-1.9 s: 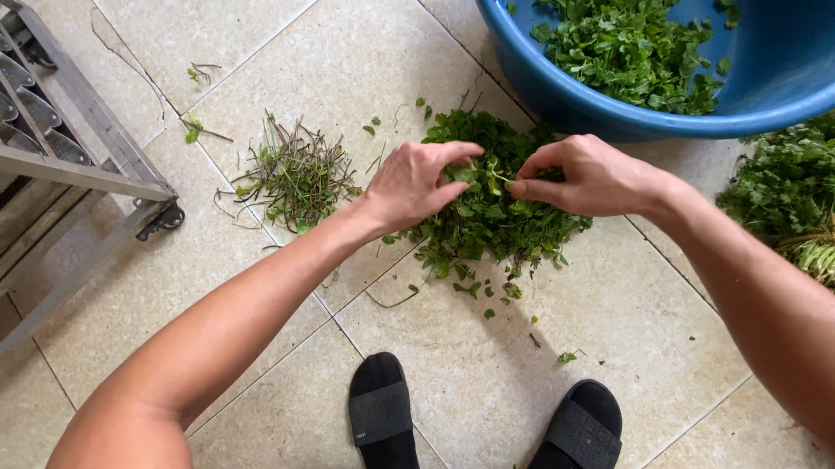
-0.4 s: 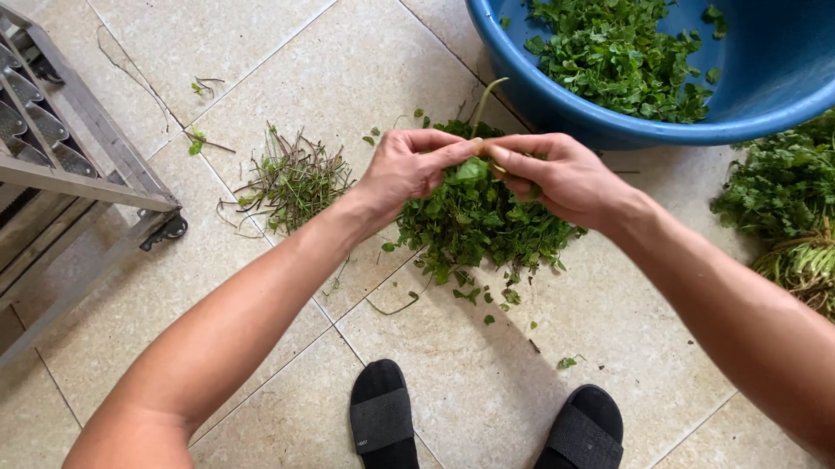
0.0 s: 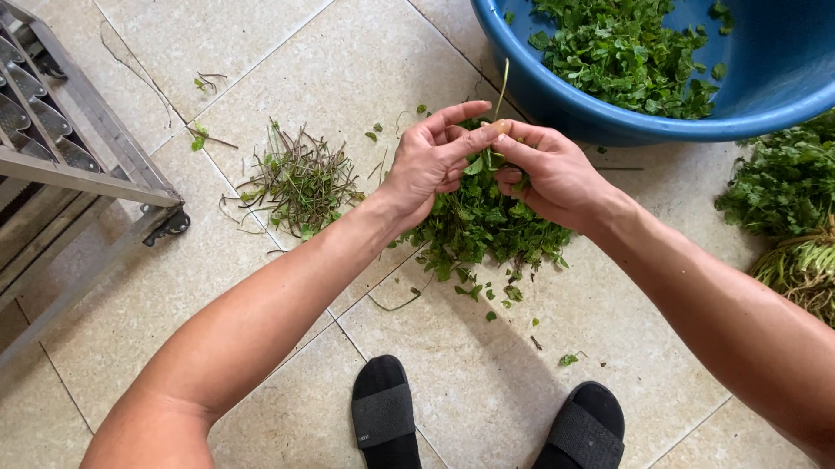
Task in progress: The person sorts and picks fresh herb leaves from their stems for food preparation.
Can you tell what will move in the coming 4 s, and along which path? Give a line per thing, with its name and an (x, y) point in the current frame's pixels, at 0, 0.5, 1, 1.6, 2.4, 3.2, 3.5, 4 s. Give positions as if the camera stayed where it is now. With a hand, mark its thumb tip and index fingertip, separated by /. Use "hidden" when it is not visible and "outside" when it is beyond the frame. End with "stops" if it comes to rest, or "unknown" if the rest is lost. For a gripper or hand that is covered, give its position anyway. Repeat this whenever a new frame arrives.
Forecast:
herb sprig with pale green stem: (496, 120) (475, 108) (337, 138) hidden hidden hidden hidden hidden
herb sprig with a yellowed leaf: hidden hidden hidden (468, 197) (514, 134) (497, 110) (492, 120) (478, 106)
left hand: (487, 131)/(488, 115) (479, 121)/(483, 115) (330, 153)/(331, 148) (389, 176)/(381, 171) (473, 193)/(476, 169) (487, 122)/(491, 125) (488, 111)/(493, 117) (480, 114)/(476, 121)
right hand: (496, 136)/(484, 138) (496, 123)/(480, 133) (478, 172)/(471, 176) (473, 174)/(480, 176) (536, 100)/(531, 101) (495, 138)/(488, 132) (502, 127)/(489, 141) (508, 126)/(486, 116)

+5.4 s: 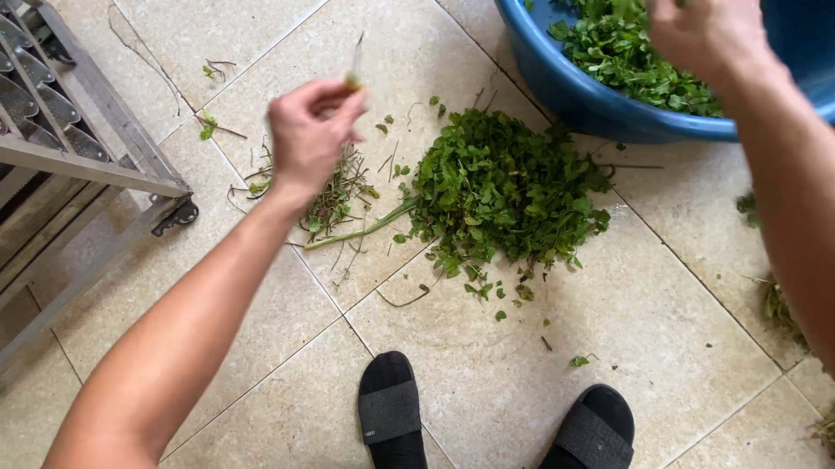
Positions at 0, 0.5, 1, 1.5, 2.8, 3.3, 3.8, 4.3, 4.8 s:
herb sprig with thin brown stem: hidden hidden (476, 149) (495, 155) (485, 159) (496, 138) (482, 139) (479, 139) (483, 133)
left hand: (357, 94)/(358, 89) (364, 168)/(364, 165) (476, 172)/(477, 167) (474, 174)/(476, 172) (467, 160)/(481, 170) (459, 150)/(474, 156) (450, 152)/(463, 159) (453, 142)/(465, 146) (473, 146)/(466, 94)
right hand: outside/(661, 14) (465, 189)/(470, 185) (486, 157)/(482, 151) (527, 123)/(526, 128) (497, 142)/(481, 146) (490, 144)/(469, 137) (547, 89)/(537, 127) (518, 112)/(530, 149) (488, 124)/(470, 134)

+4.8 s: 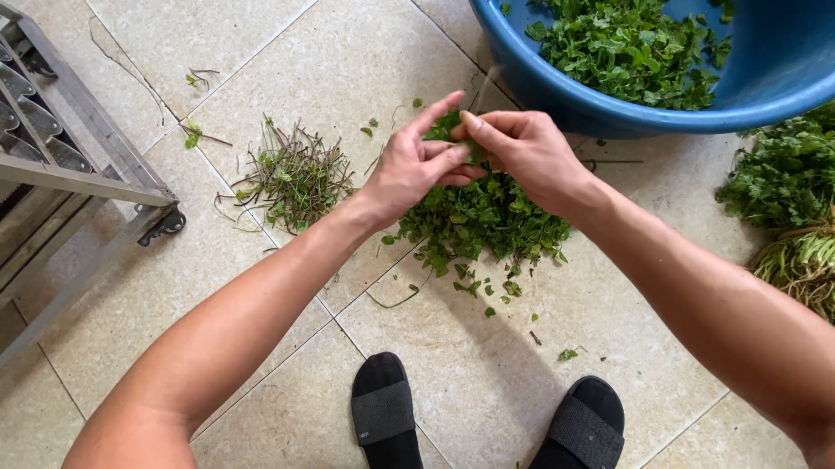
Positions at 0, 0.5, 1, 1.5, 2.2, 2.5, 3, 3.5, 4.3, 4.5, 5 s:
herb sprig with thin brown stem: (470, 130) (449, 130) hidden hidden hidden hidden hidden hidden hidden hidden hidden
herb sprig with short dark stem: hidden hidden hidden (478, 141) (470, 138) (473, 150) (479, 133) (469, 120) (471, 128) (462, 129) (456, 115)
left hand: (460, 143)/(452, 92) (447, 131)/(448, 141) (327, 177)/(321, 192) (462, 157)/(463, 146) (470, 125)/(461, 137) (465, 122)/(463, 100) (477, 118)/(480, 107) (460, 109)/(460, 107) (457, 98)/(450, 108) (447, 95)/(442, 104) (442, 96)/(437, 94)
right hand: (474, 121)/(457, 132) (464, 140)/(467, 164) (441, 197)/(448, 190) (480, 130)/(485, 132) (481, 150)/(487, 144) (483, 157)/(482, 151) (504, 126)/(498, 137) (481, 136)/(477, 140) (511, 105)/(507, 125) (504, 110)/(489, 118) (482, 131)/(481, 137)

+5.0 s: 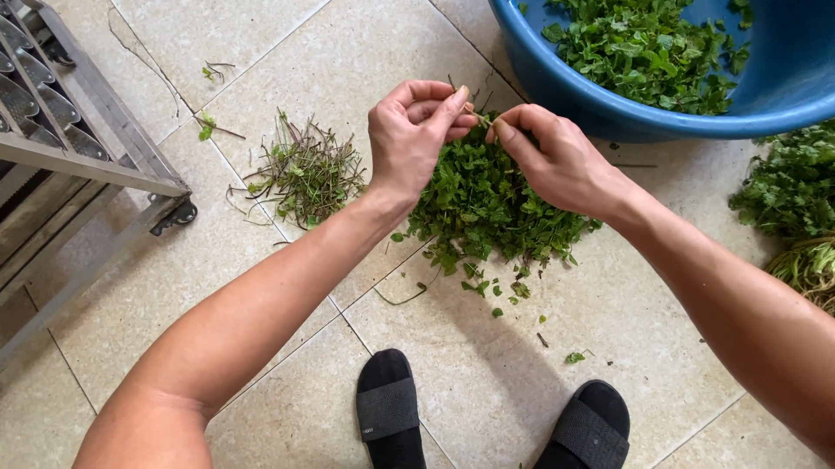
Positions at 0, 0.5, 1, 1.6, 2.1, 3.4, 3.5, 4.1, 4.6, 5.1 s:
long herb sprig with yellow tip: hidden hidden (493, 153) (511, 117) (510, 111) (504, 127) (478, 123) (503, 130) (474, 127) (464, 116)
left hand: (461, 94)/(456, 92) (339, 141)/(337, 139) (379, 158)/(379, 156) (511, 145)/(513, 138) (504, 137)/(496, 134) (488, 163)/(486, 166) (479, 152)/(480, 147) (497, 155)/(495, 155) (474, 160)/(469, 159) (474, 122)/(468, 127)
right hand: (499, 131)/(497, 137) (472, 168)/(467, 163) (516, 151)/(518, 138) (511, 165)/(510, 165) (504, 157)/(518, 167) (544, 150)/(549, 168) (546, 144)/(546, 169) (498, 134)/(499, 132) (516, 161)/(520, 173) (492, 161)/(494, 144)

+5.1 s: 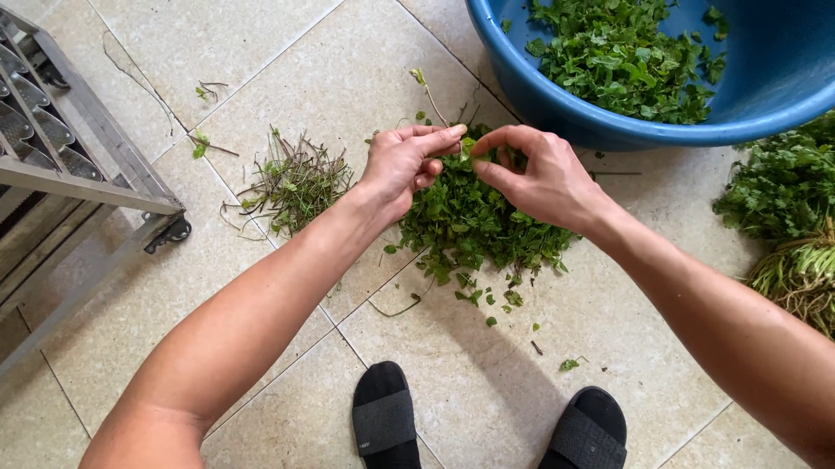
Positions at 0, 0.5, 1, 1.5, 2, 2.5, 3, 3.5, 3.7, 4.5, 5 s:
long herb sprig with yellow tip: (447, 125) (458, 120) (455, 114) (402, 115) hidden hidden hidden hidden hidden hidden hidden
herb sprig with long reddish stem: hidden hidden hidden hidden hidden (494, 122) (484, 132) (493, 148) (492, 153) (460, 122) (463, 119)
left hand: (458, 131)/(452, 136) (454, 111)/(449, 114) (460, 112)/(456, 117) (404, 117)/(402, 122) (295, 178)/(288, 172) (409, 164)/(413, 164) (489, 136)/(486, 130) (488, 163)/(496, 165) (484, 165)/(491, 167) (463, 125)/(469, 122) (468, 119)/(463, 119)
right hand: (476, 168)/(478, 152) (497, 146)/(497, 151) (481, 140)/(482, 142) (441, 136)/(442, 146) (461, 168)/(450, 163) (510, 149)/(516, 142) (506, 129)/(501, 118) (487, 152)/(474, 140) (495, 156)/(497, 152) (474, 146)/(470, 166) (489, 122)/(467, 146)

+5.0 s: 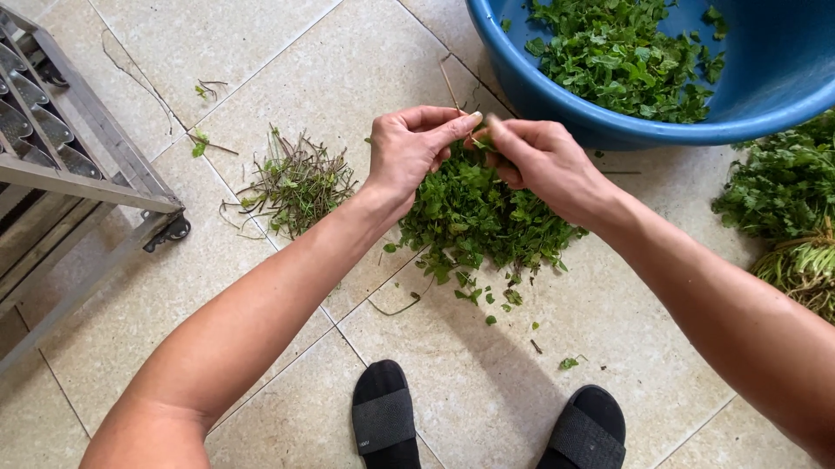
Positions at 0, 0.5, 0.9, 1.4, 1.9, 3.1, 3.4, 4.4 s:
herb sprig with long reddish stem: (466, 120) (463, 114) (454, 114) (380, 99) hidden hidden hidden hidden
leafy herb sprig with brown stem: hidden hidden hidden hidden (467, 224) (548, 78) (527, 50) (473, 108)
handful of plucked herb leaves: hidden hidden hidden hidden hidden (623, 10) outside hidden
left hand: (471, 120)/(466, 120) (465, 112)/(465, 109) (452, 122)/(455, 113) (387, 115)/(389, 109) (361, 179)/(363, 173) (547, 86)/(540, 78) (531, 59)/(524, 47) (474, 76)/(478, 70)
right hand: (492, 123)/(470, 148) (490, 138)/(471, 145) (471, 129)/(464, 143) (454, 155)/(457, 169) (475, 220)/(484, 215) (609, 38)/(602, 36) outside (478, 117)/(474, 123)

